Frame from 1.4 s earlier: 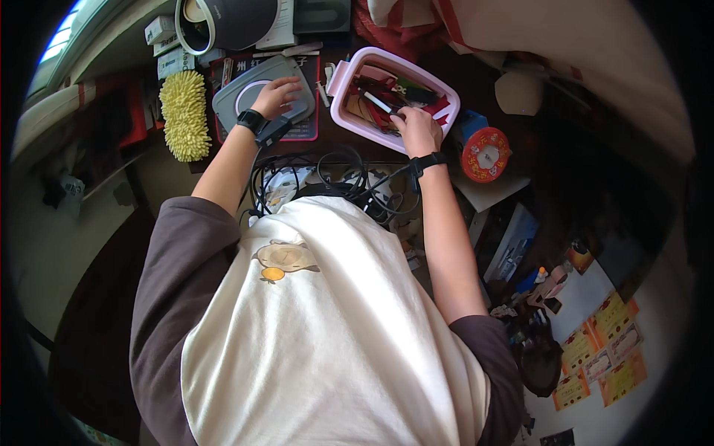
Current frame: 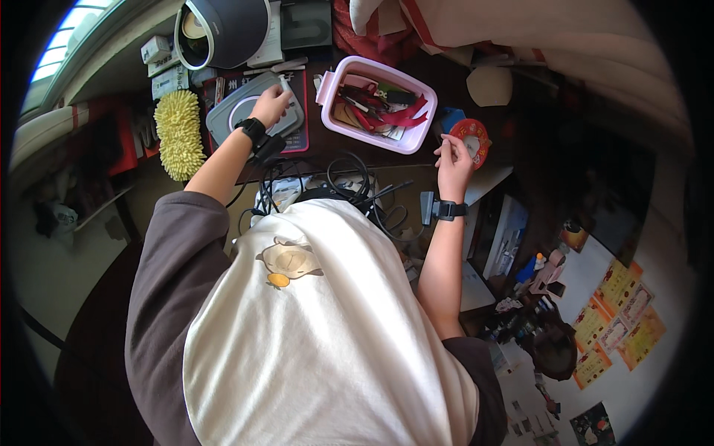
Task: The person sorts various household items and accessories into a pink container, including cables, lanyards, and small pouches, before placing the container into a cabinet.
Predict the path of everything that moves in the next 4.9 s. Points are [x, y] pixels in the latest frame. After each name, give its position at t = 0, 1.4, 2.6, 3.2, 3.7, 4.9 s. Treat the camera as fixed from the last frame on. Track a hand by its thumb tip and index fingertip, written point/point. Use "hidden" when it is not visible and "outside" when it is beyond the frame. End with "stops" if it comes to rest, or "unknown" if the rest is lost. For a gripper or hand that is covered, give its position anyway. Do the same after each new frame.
coiled white cable: [319, 84] hidden [306, 79] [437, 143] [435, 116] hidden
left hand: [291, 91]/[287, 99] [317, 87]/[323, 80] [300, 78]/[313, 79] [433, 158]/[436, 145] [306, 143]/[315, 131] [298, 156]/[307, 146]
right hand: [445, 141]/[441, 137] [441, 167]/[439, 162] [419, 143]/[416, 135] [444, 167]/[444, 151] [441, 128]/[443, 119] [416, 123]/[417, 121]

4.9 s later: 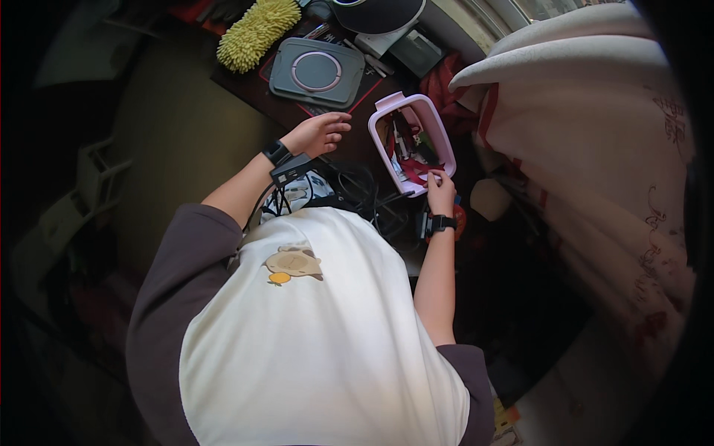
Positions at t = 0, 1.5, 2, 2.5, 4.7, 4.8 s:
blue pencil: hidden [390, 96] [380, 79] [405, 105] [406, 156] [406, 156]
slim white box: [379, 65] [379, 65] hidden hidden [407, 59] [412, 59]
left hand: [338, 116]/[349, 117] [383, 102]/[375, 97] [381, 83]/[367, 80] [402, 101]/[399, 106] [411, 57]/[408, 53] [417, 58]/[413, 56]
right hand: [429, 173]/[430, 172] [418, 208]/[418, 209] [424, 227]/[423, 225] [463, 198]/[460, 194] [487, 173]/[487, 168] [493, 171]/[492, 165]

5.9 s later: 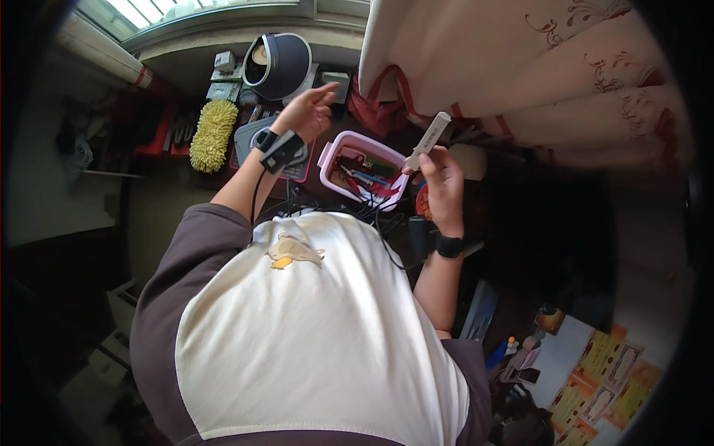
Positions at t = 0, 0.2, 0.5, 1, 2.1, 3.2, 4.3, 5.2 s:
slim white box: [428, 140] [442, 154] [418, 189] [369, 163] stops
long white pen: hidden [312, 122] [312, 122] [312, 122] hidden [377, 183] [359, 159] [357, 168]
left hand: [327, 91]/[341, 88] [308, 115]/[313, 114] [300, 139]/[307, 139] [300, 140]/[306, 139] [313, 123]/[318, 120] [348, 171]/[351, 175] [332, 145]/[340, 152] [275, 155]/[266, 140]
right hand: [423, 158]/[418, 153] [440, 165]/[433, 164] [416, 197]/[411, 198] [386, 178]/[377, 184] [399, 206]/[398, 202] [451, 252]/[449, 245] [441, 240]/[441, 235] [409, 211]/[410, 205]

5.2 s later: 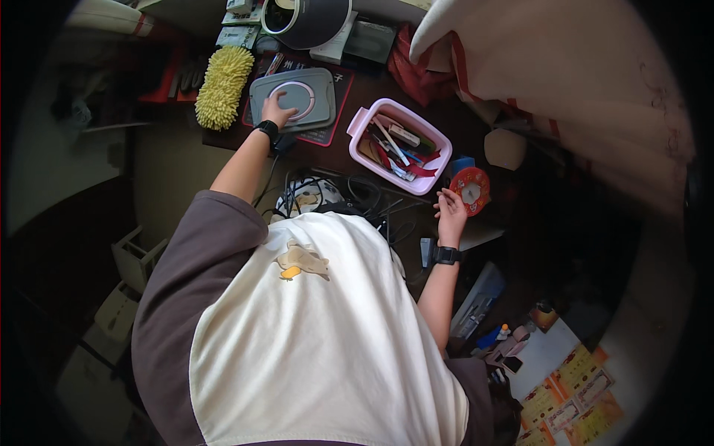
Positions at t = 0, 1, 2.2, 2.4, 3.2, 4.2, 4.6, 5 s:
gray lid with pink ring handle: [292, 100] [305, 116] [335, 99] stops
black cable: hidden hidden hidden hidden [238, 67] [482, 146] [513, 183] [497, 252]
left hand: [295, 111]/[284, 92] [298, 124]/[297, 111] [298, 85]/[294, 81] [287, 88]/[288, 72] [243, 58]/[245, 56] [447, 111]/[455, 116] [479, 156]/[481, 169] [464, 248]/[455, 250]
right hand: [441, 197]/[443, 190] [420, 190]/[426, 182] [445, 238]/[450, 230] [441, 241]/[447, 234] [449, 199]/[453, 191] [481, 174]/[462, 166] [493, 237]/[480, 235] [524, 265]/[516, 261]

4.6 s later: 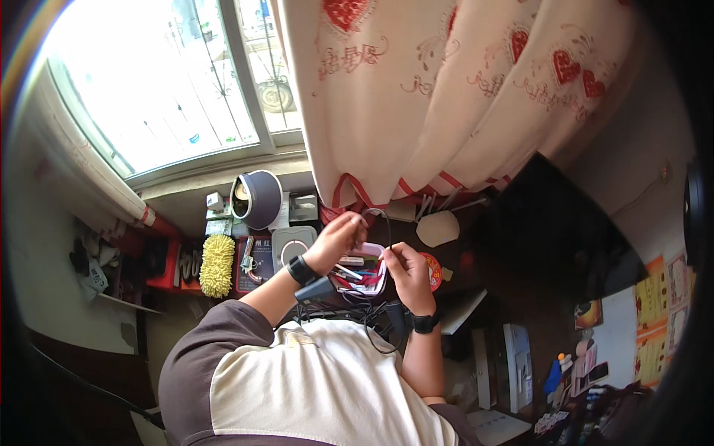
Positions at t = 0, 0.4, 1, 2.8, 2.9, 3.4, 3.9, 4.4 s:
black cable: [382, 217] [430, 275] [426, 280] [441, 287] [441, 288] [438, 284] [421, 272] [372, 252]
left hand: [356, 220]/[365, 227] [410, 293]/[409, 302] [399, 302]/[394, 294] [431, 215]/[449, 119] [433, 210]/[451, 117] [426, 197]/[444, 122] [365, 255]/[375, 194] [351, 264]/[355, 269]
right hand: [387, 252]/[386, 260] [444, 261]/[440, 265] [467, 270]/[469, 259] [449, 296]/[446, 298] [451, 297]/[448, 299] [447, 293]/[443, 295] [429, 280]/[426, 283] [380, 260]/[377, 263]

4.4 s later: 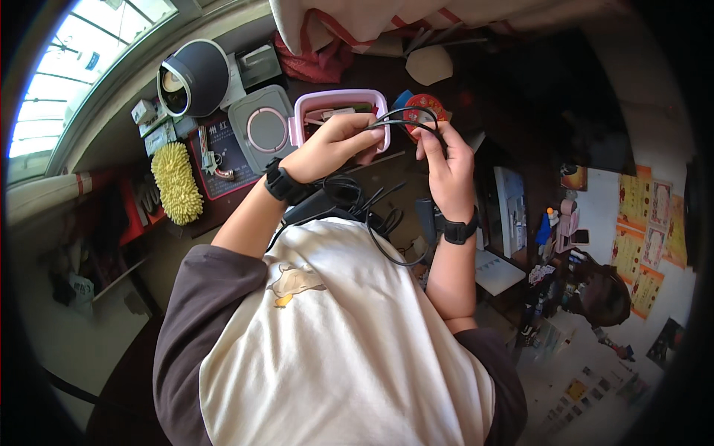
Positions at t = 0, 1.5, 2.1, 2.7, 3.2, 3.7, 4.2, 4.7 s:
black cable: [407, 118] [303, 99] [309, 99] hidden hidden hidden hidden hidden
round red paper lantern: [425, 116] [425, 116] [425, 116] [425, 116] [412, 132] [424, 128] [359, 130] [339, 138]
left hand: [380, 139]/[382, 144] [309, 79]/[321, 85] [317, 103]/[318, 112] [354, 140]/[354, 123] [342, 141]/[350, 128] [343, 151]/[344, 139] [340, 142]/[339, 137] [318, 152]/[318, 148]
right hand: [425, 131]/[417, 133] [338, 150]/[359, 120] [431, 157]/[431, 148] [454, 146]/[450, 143] [430, 136]/[441, 137] [447, 125]/[447, 126] [387, 117]/[383, 119] [373, 126]/[368, 122]

